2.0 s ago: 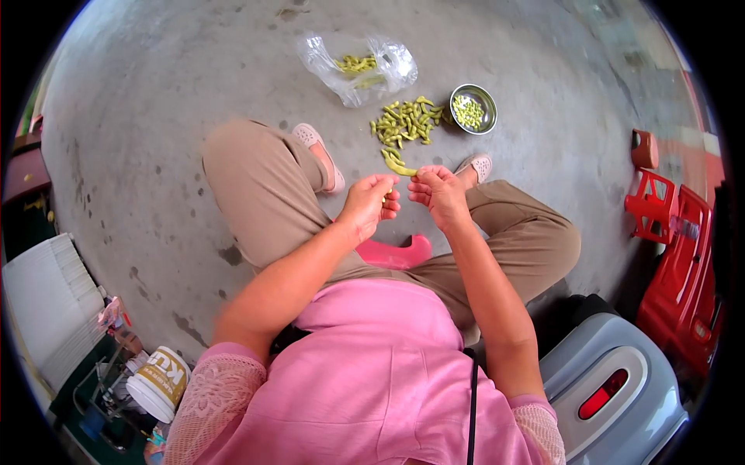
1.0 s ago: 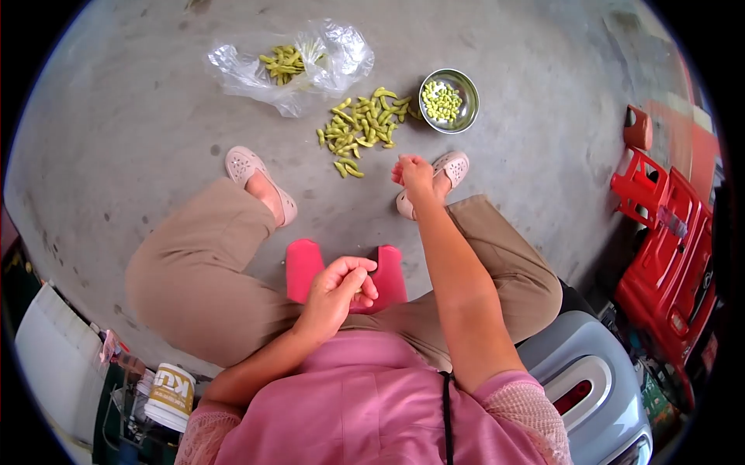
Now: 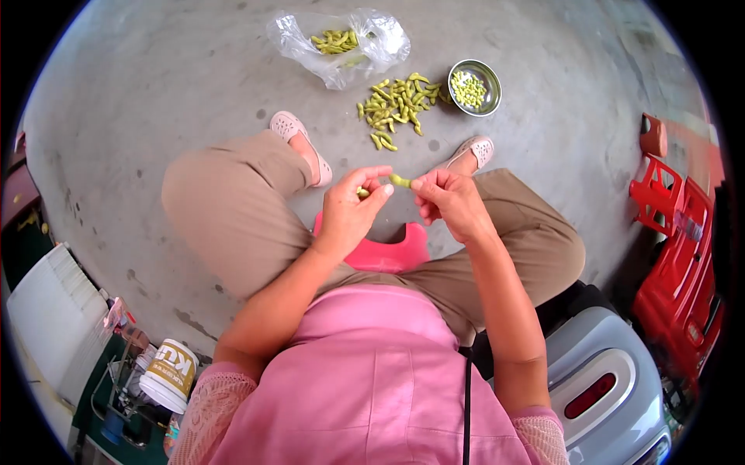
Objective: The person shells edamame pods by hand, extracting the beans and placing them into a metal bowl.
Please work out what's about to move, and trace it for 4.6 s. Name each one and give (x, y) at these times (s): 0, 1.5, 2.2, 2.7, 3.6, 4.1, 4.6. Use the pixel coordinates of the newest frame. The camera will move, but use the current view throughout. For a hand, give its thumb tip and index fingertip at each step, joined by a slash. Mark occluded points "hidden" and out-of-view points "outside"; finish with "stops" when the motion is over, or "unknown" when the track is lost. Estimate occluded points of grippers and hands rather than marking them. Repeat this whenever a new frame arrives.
green edamame pod: (400, 181) (407, 209) (398, 204) (398, 206) stops
left hand: (387, 187)/(387, 173) (399, 223)/(398, 211) (393, 215)/(391, 203) (392, 216)/(389, 207) (404, 220)/(406, 222) (398, 219)/(394, 218) (400, 226)/(392, 225)
right hand: (416, 182)/(421, 192) (416, 208)/(415, 214) (406, 204)/(404, 206) (403, 206)/(404, 212) (411, 211)/(417, 214) (407, 211)/(410, 217) (403, 215)/(405, 221)

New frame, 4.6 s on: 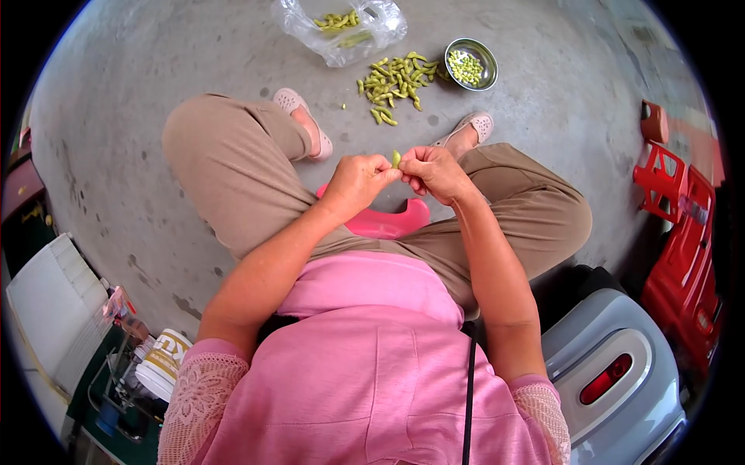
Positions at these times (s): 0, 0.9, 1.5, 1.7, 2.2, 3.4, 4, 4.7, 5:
green edamame pod: hidden hidden hidden hidden hidden (436, 73) (407, 99) (410, 151) (407, 154)
single shelled green bean: (343, 106) (343, 106) (343, 106) (343, 106) (330, 53) hidden hidden hidden hidden
handful of shelled green beans: hidden (334, 136) (206, 17) (214, 38) (231, 19) hidden hidden (375, 160) (377, 165)
left hand: (397, 173)/(390, 175) (340, 107)/(357, 109) (199, 10)/outside (206, 26)/(219, 16) (213, 16)/(232, 3) outside (364, 70)/(380, 74) (401, 162)/(398, 155) (399, 169)/(394, 160)
right hand: (400, 164)/(402, 171) (390, 96)/(391, 102) (352, 87)/(351, 90) (348, 109)/(351, 104) (330, 57)/(332, 53) (436, 80)/(440, 84) (410, 109)/(403, 114) (414, 155)/(412, 160) (411, 161)/(409, 167)

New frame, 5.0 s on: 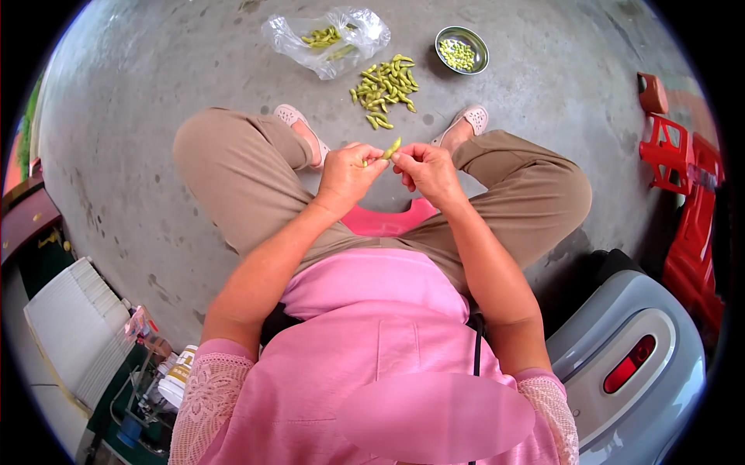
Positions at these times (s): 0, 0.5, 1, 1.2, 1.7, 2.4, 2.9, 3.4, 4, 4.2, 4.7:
green edamame pod: (391, 149) (395, 148) (397, 151) (391, 160) (382, 167) (381, 170) (389, 159) (399, 129) (342, 56) hidden hidden
handful of shelled green beans: (364, 163) hidden hidden hidden hidden hidden (374, 178) (360, 159) (342, 132) (336, 122) (366, 118)
left hand: (385, 164)/(381, 156) (383, 155)/(386, 158) (389, 156)/(389, 160) (388, 158)/(388, 167) (388, 150)/(387, 164) (387, 150)/(390, 167) (386, 164)/(396, 166) (367, 132)/(378, 135) (335, 104)/(348, 98) (321, 100)/(340, 95) (306, 94)/(356, 82)
right hand: (396, 155)/(395, 162) (406, 148)/(411, 156) (409, 135)/(405, 148) (401, 140)/(398, 153) (398, 145)/(399, 160) (396, 148)/(399, 162) (402, 143)/(403, 155) (423, 128)/(418, 130) (360, 57)/(358, 61) (347, 49)/(345, 55) (373, 95)/(363, 93)

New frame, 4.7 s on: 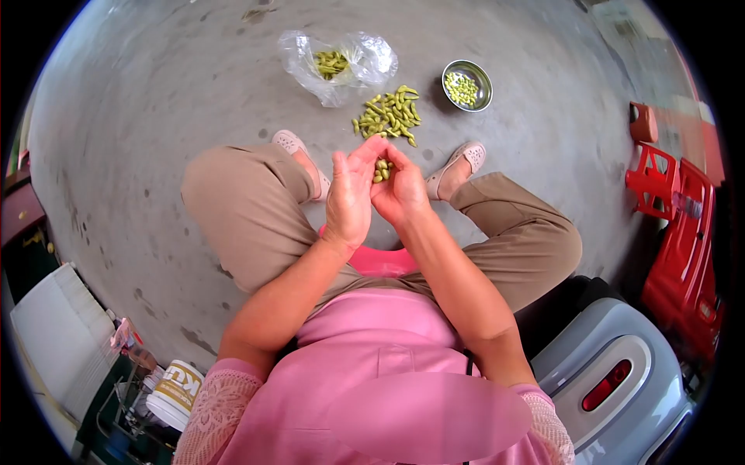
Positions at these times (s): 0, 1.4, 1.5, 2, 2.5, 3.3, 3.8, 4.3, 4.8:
green edamame pod: hidden hidden hidden hidden hidden (407, 130) (403, 200) (392, 209) (392, 199)
handful of shelled green beans: (382, 171) (452, 103) (464, 105) (466, 89) hidden hidden hidden hidden hidden
left hand: (332, 153)/(380, 139) (376, 147)/(398, 158) (375, 148)/(399, 159) unknown
right hand: (390, 146)/(381, 144) (471, 96)/(452, 85) (482, 99)/(465, 88) (491, 103)/(476, 100) (430, 116)/(427, 117) (413, 123)/(413, 131) (424, 196)/(418, 196) (398, 204)/(402, 209) (400, 200)/(400, 201)

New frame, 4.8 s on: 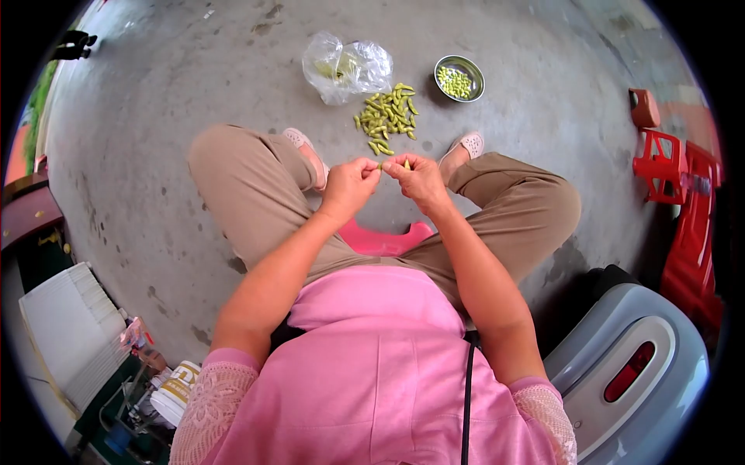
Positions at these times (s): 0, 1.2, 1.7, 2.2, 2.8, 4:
green edamame pod: (381, 166) (386, 167) (390, 166) (391, 155) hidden hidden
green edamame pod: (407, 165) (411, 165) (411, 164) (418, 157) hidden (384, 164)
left hand: (378, 172)/(378, 170) (385, 174)/(385, 174) (381, 163)/(386, 171) (371, 152)/(376, 154) (352, 146)/(358, 145) (384, 176)/(374, 170)
right hand: (386, 165)/(388, 168) (391, 166)/(394, 171) (391, 165)/(394, 171) (399, 156)/(398, 161) (379, 103)/(376, 110) (388, 170)/(389, 175)

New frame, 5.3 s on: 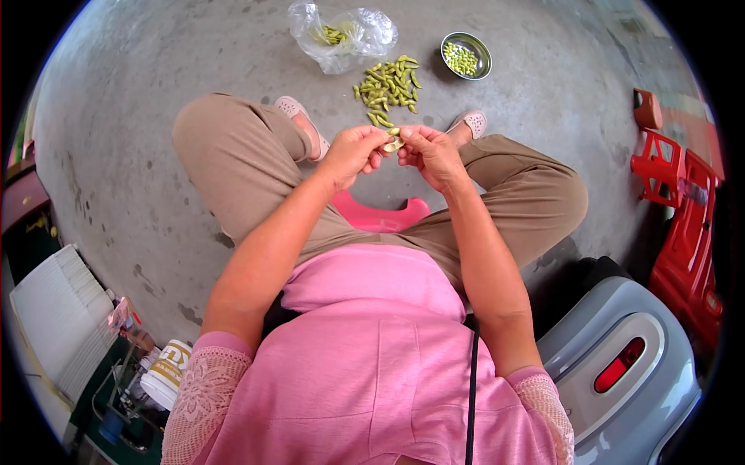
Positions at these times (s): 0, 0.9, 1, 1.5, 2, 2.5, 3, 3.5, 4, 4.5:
green edamame pod: (393, 139) (391, 150) (392, 141) (369, 35) (355, 27) hidden hidden hidden hidden hidden
green edamame pod: hidden hidden hidden hidden hidden hidden hidden hidden (398, 100) (400, 147)
green edamame pod: hidden hidden hidden hidden hidden hidden hidden hidden (409, 127) (420, 157)
handful of shelled green beans: hidden (376, 156) (375, 153) (368, 141) hidden hidden hidden hidden hidden (379, 162)
left hand: (386, 135)/(389, 144) (385, 144)/(390, 142) (382, 144)/(390, 141) (374, 120)/(386, 121) (364, 98)/(377, 99) (356, 92)/(367, 91) (364, 97)/(376, 97) (368, 92)/(378, 91) (380, 110)/(387, 110) (397, 138)/(403, 150)
right hand: (405, 125)/(403, 136) (398, 136)/(401, 146) (407, 129)/(406, 137) (384, 36)/(385, 39) (365, 23)/(367, 26) (390, 11)/(386, 15) (414, 63)/(418, 59) (416, 73)/(416, 70) (408, 104)/(404, 110) (411, 134)/(402, 141)

